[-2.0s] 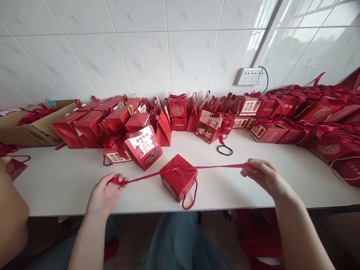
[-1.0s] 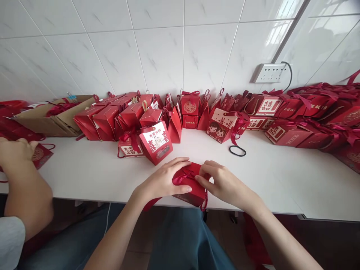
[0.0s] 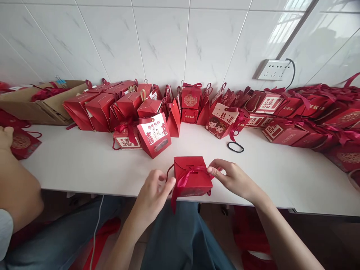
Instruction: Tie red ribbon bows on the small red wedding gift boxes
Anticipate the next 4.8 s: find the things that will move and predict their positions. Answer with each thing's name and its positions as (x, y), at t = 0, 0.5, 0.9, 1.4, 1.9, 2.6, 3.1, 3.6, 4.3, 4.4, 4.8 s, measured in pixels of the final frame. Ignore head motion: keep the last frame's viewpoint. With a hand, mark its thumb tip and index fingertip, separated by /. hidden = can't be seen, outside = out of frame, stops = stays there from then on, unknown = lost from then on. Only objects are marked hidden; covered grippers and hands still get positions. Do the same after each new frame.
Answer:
small red gift box: (191, 176) (193, 177) (193, 177) (188, 178) (188, 178) (188, 180) (187, 181) (187, 182) (185, 184) (186, 184) (187, 187)
red satin ribbon: (189, 170) (190, 172) (190, 172) (188, 172) (187, 173) (188, 175) (187, 178) (187, 179) (175, 179) (177, 177) (185, 171)
left hand: (173, 176)/(168, 180) (180, 183)/(168, 194) (183, 184)/(173, 158) (180, 180)/(168, 164) (173, 185)/(166, 186) (174, 177)/(161, 183) (171, 177)/(159, 188) (170, 175)/(159, 187) (167, 183)/(167, 187) (168, 179)/(168, 185) (184, 164)/(183, 172)
right hand: (207, 167)/(211, 175) (203, 170)/(215, 179) (205, 179)/(210, 187) (203, 176)/(205, 186) (204, 170)/(210, 185) (204, 168)/(213, 182) (206, 173)/(215, 186) (211, 176)/(215, 191) (187, 171)/(180, 178) (188, 171)/(181, 178) (186, 170)/(181, 168)

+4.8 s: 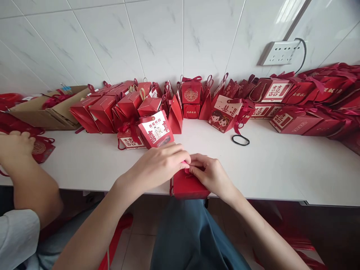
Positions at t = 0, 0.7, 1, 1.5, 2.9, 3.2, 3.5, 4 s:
red satin ribbon: (186, 167) (187, 167) (188, 165) (192, 169) (189, 173) (187, 174) stops
left hand: (185, 160)/(184, 168) (184, 165)/(184, 168) (190, 172)/(192, 171) (189, 165)/(191, 177) (175, 174)/(179, 177) (174, 175)/(175, 179) (177, 175)/(175, 182) (174, 174)/(172, 184)
right hand: (188, 166)/(183, 164) (190, 166)/(187, 169) (191, 167)/(191, 167) (197, 163)/(195, 163) (203, 176)/(202, 180) (206, 177)/(208, 175) (200, 181)/(213, 189) (201, 177)/(207, 183)

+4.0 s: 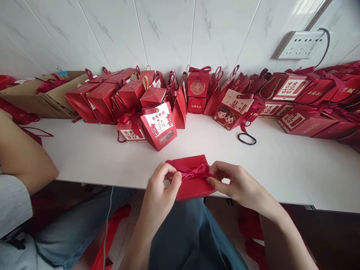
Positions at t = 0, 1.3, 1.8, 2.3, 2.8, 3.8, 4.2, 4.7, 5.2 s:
left hand: (178, 172)/(176, 183) (178, 170)/(174, 186) (178, 170)/(172, 185) (176, 175)/(174, 181) (179, 179)/(197, 171) (178, 178)/(198, 164) (180, 176)/(196, 161) (168, 177)/(164, 186) (182, 180)/(174, 187)
right hand: (208, 177)/(213, 184) (209, 168)/(222, 180) (217, 159)/(224, 168) (183, 161)/(185, 166) (184, 151)/(187, 155) (200, 142)/(204, 150) (206, 185)/(211, 185) (218, 169)/(221, 175) (208, 176)/(217, 183)

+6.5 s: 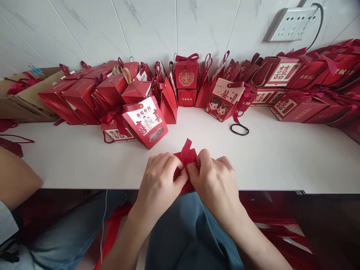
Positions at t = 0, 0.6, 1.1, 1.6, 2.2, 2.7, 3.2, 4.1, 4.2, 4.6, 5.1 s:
red satin ribbon: (186, 160) (184, 167) (186, 169) (175, 167) (188, 164) (188, 164) (186, 164) (180, 166) (180, 167) (181, 169) (183, 169)
left hand: (180, 166)/(181, 175) (172, 177)/(160, 194) (166, 171)/(163, 185) (169, 171)/(159, 181) (171, 175)/(189, 167) (170, 172)/(187, 156) (170, 173)/(190, 156) (166, 174)/(161, 187) (164, 173)/(160, 189) (162, 171)/(157, 187) (162, 171)/(159, 185)
right hand: (203, 163)/(199, 174) (196, 165)/(214, 182) (202, 162)/(213, 172) (173, 163)/(177, 167) (176, 144)/(181, 146) (198, 142)/(203, 146) (192, 138)/(196, 138) (192, 176)/(208, 187) (190, 176)/(208, 186) (191, 172)/(208, 181) (199, 168)/(212, 173)

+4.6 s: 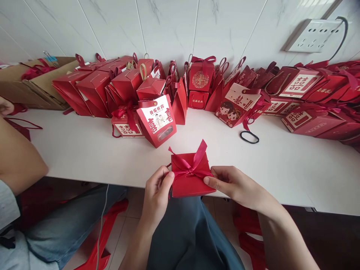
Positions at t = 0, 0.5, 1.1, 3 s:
small red gift box: (191, 175) (193, 175) (191, 179) (198, 183)
red satin ribbon: (191, 171) (193, 172) (177, 168) (198, 174)
left hand: (171, 171)/(165, 187) (173, 171)/(167, 186) (172, 172)/(169, 172) (173, 172)/(169, 164)
right hand: (203, 176)/(219, 187) (211, 172)/(223, 179) (182, 167)/(185, 167) (235, 175)/(233, 190)

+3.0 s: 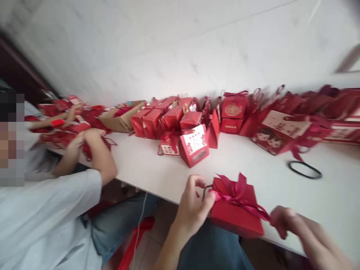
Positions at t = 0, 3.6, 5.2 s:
small red gift box: (236, 208) (266, 209) (213, 193)
red satin ribbon: (236, 199) (260, 195) (212, 181)
left hand: (210, 191)/(206, 183) (214, 187)/(217, 191) (122, 118)/(122, 126)
right hand: (285, 210)/(287, 233) (270, 220)/(301, 182) (219, 202)/(223, 171)

